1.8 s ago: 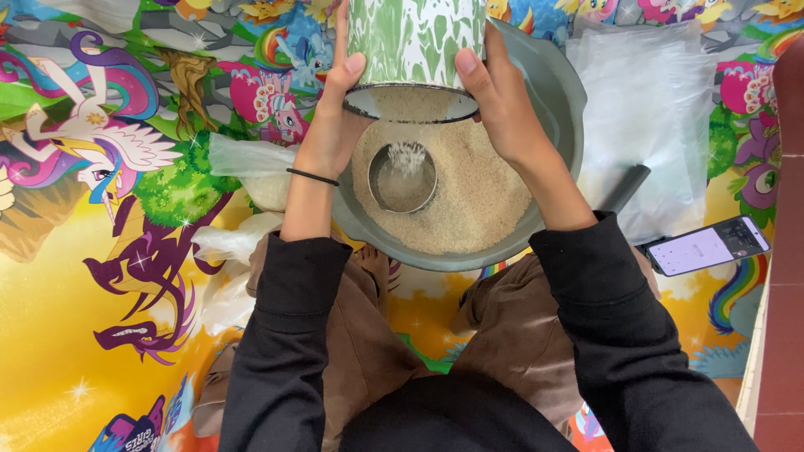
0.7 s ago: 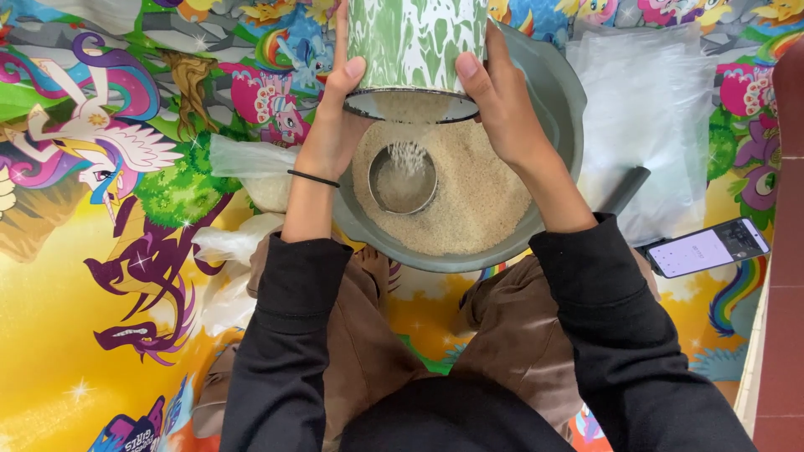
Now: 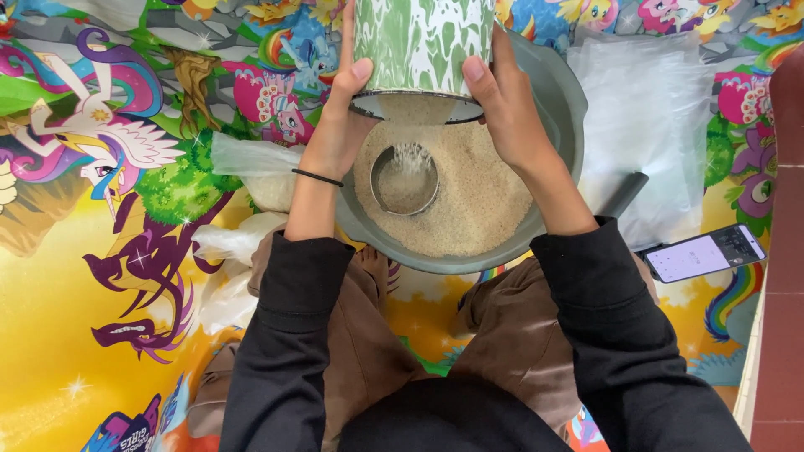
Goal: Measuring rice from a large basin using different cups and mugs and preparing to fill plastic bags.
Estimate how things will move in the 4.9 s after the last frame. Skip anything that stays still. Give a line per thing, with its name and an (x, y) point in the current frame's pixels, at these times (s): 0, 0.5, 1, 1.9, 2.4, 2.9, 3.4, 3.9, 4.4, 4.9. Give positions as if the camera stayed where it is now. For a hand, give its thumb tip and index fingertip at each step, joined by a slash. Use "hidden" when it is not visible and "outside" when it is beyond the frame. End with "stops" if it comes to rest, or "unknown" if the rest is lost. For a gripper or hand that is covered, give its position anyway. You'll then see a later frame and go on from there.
left hand: (364, 72)/(355, 4) (364, 73)/(353, 4) (365, 75)/(352, 5) (363, 80)/(349, 6) (354, 82)/(337, 9) (349, 87)/(335, 10) (353, 90)/(338, 12) (357, 89)/(339, 9) (351, 94)/(333, 10) (350, 100)/(332, 12)
right hand: (475, 65)/(477, 15) (474, 66)/(480, 12) (473, 69)/(482, 14) (470, 70)/(483, 13) (460, 73)/(473, 16) (455, 78)/(471, 16) (460, 80)/(476, 15) (464, 78)/(477, 9) (459, 83)/(474, 10) (456, 89)/(475, 8)

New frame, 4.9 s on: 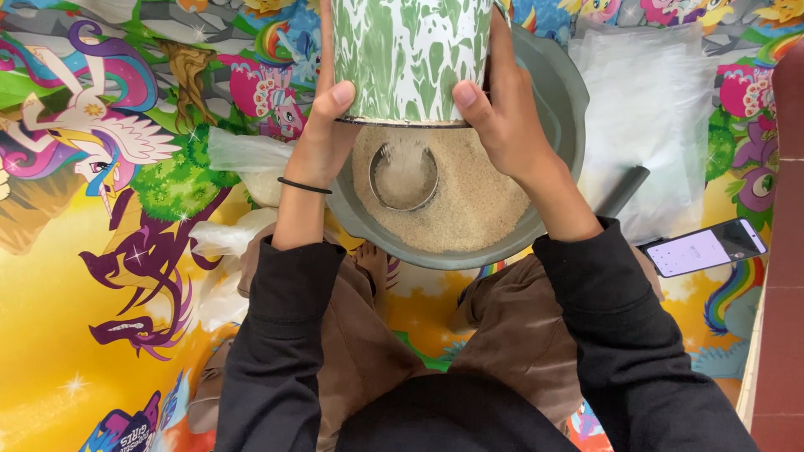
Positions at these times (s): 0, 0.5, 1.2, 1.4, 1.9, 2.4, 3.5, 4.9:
green and white marbled enamel mug: (411, 60) (416, 63) (411, 60) (410, 65) (417, 67) (412, 76) (441, 107) (501, 159)
left hand: (351, 97)/(332, 5) (357, 101)/(336, 7) (353, 96)/(333, 6) (350, 100)/(333, 7) (358, 100)/(345, 4) (367, 85)/(341, 5) (394, 81)/(402, 80) (393, 116)/(373, 88)
right hand: (460, 86)/(480, 2) (464, 88)/(485, 3) (458, 89)/(481, 1) (455, 94)/(481, 3) (454, 105)/(498, 2) (429, 133)/(494, 22) (478, 173)/(494, 85) (492, 190)/(486, 151)

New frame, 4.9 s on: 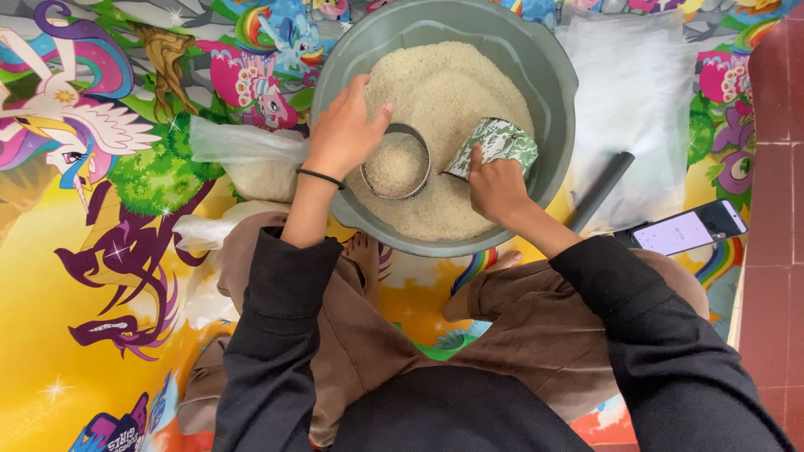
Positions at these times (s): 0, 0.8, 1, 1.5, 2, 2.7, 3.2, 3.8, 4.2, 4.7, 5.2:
green and white marbled enamel mug: (494, 149) (480, 177) (478, 178) (491, 146) (504, 139) (531, 110) (497, 82) (460, 81) (470, 94) (469, 92) (469, 84)
round metal measuring cup: (394, 162) (401, 168) (403, 169) (411, 171) (435, 181) (438, 189) stops
left hand: (385, 107)/(363, 78) (386, 205)/(377, 117) (393, 211)/(380, 123) (387, 207)/(405, 132) (415, 218)/(442, 145) (434, 123)/(423, 74) (416, 62)/(432, 66) (378, 46)/(425, 42) (403, 63)/(423, 60) (423, 79)/(409, 40) (435, 85)/(412, 40)
right hand: (485, 181)/(479, 141) (505, 188)/(499, 150) (507, 185)/(508, 150) (524, 166)/(531, 131) (545, 163)/(549, 125) (573, 144)/(560, 120) (557, 115)/(547, 57) (542, 70)/(524, 20) (549, 60)/(508, 100) (534, 73)/(508, 112) (528, 84)/(515, 90)

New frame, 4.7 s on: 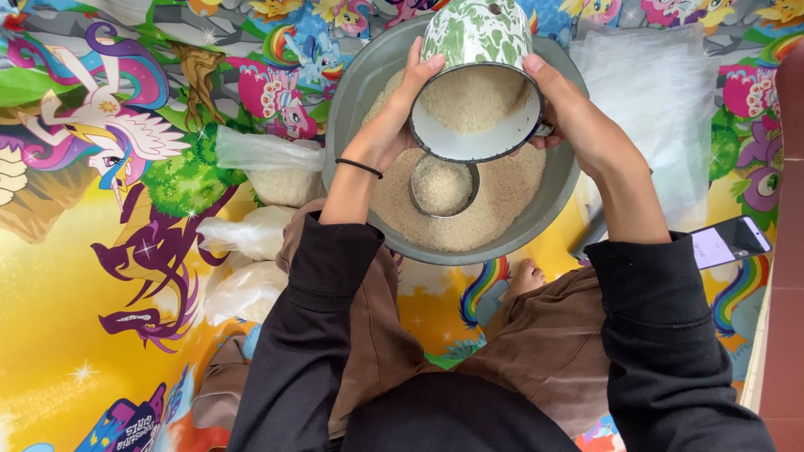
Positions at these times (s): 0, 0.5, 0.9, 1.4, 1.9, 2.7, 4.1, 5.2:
left hand: (432, 66)/(421, 36) (444, 71)/(425, 36) (454, 76)/(431, 31) (456, 76)/(430, 22) (453, 76)/(421, 16) (451, 76)/(422, 11) (440, 77)/(412, 13) (447, 80)/(410, 9)
right hand: (538, 61)/(515, 103) (532, 72)/(522, 82) (530, 80)/(526, 80) (525, 85)/(535, 66) (522, 84)/(535, 57) (522, 84)/(538, 49) (513, 81)/(532, 43) (511, 88)/(533, 40)

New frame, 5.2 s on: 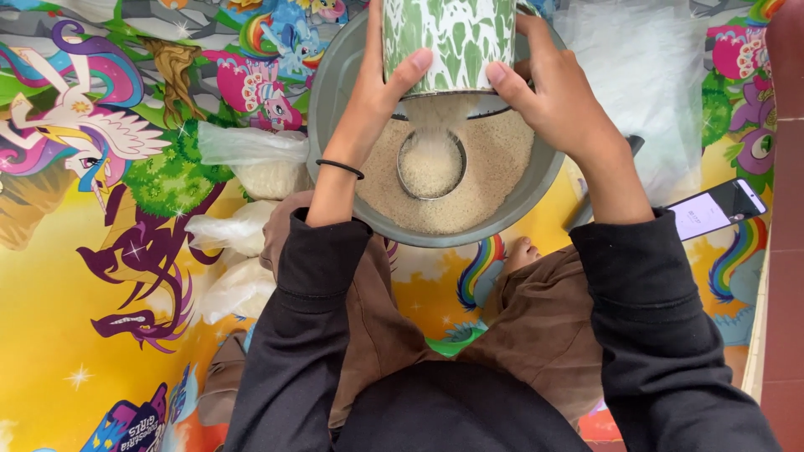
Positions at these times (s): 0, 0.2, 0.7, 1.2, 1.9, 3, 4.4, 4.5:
green and white marbled enamel mug: (447, 53) (450, 55) (444, 56) (448, 57) (472, 62) (439, 76) (457, 66) (463, 67)
left hand: (426, 64)/outside (427, 68)/outside (420, 70)/outside (424, 69)/outside (448, 78)/outside (416, 115)/(374, 32) (433, 84)/(396, 5) (439, 88)/(401, 7)
right hand: (493, 69)/(515, 16) (495, 73)/(514, 23) (487, 74)/(511, 21) (490, 74)/(510, 19) (512, 85)/(540, 28) (473, 119)/(500, 56) (494, 89)/(522, 23) (500, 94)/(529, 27)

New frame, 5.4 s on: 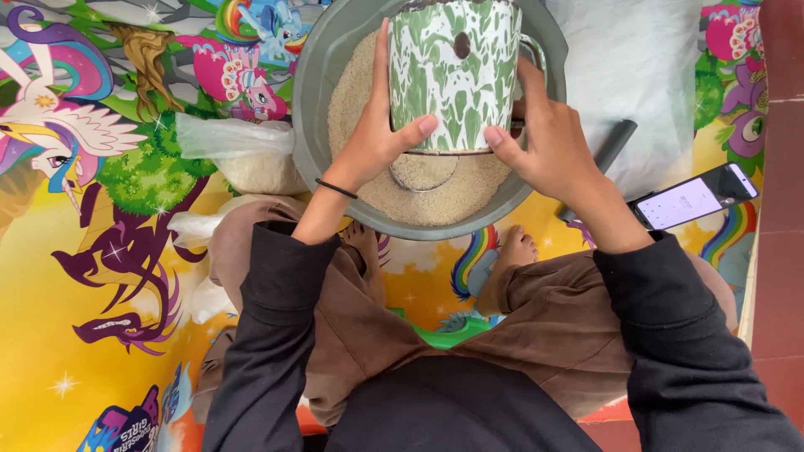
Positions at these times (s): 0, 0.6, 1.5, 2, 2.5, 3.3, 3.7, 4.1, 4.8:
green and white marbled enamel mug: (454, 78) (423, 82) (466, 64) (419, 69) (434, 79) (432, 66) (439, 66) (438, 70) (436, 62)
left hand: (436, 122)/(386, 28) (406, 128)/(353, 31) (445, 101)/(401, 6) (399, 108)/(347, 12) (415, 123)/(364, 20) (412, 106)/(362, 6) (422, 103)/outside (415, 105)/outside (410, 86)/(366, 1)
right hand: (490, 128)/(515, 56) (459, 135)/(483, 58) (500, 107)/(530, 33) (453, 112)/(481, 33) (467, 130)/(498, 49) (466, 112)/(495, 29) (474, 110)/(506, 22) (467, 120)/(504, 28) (474, 108)/(501, 22)

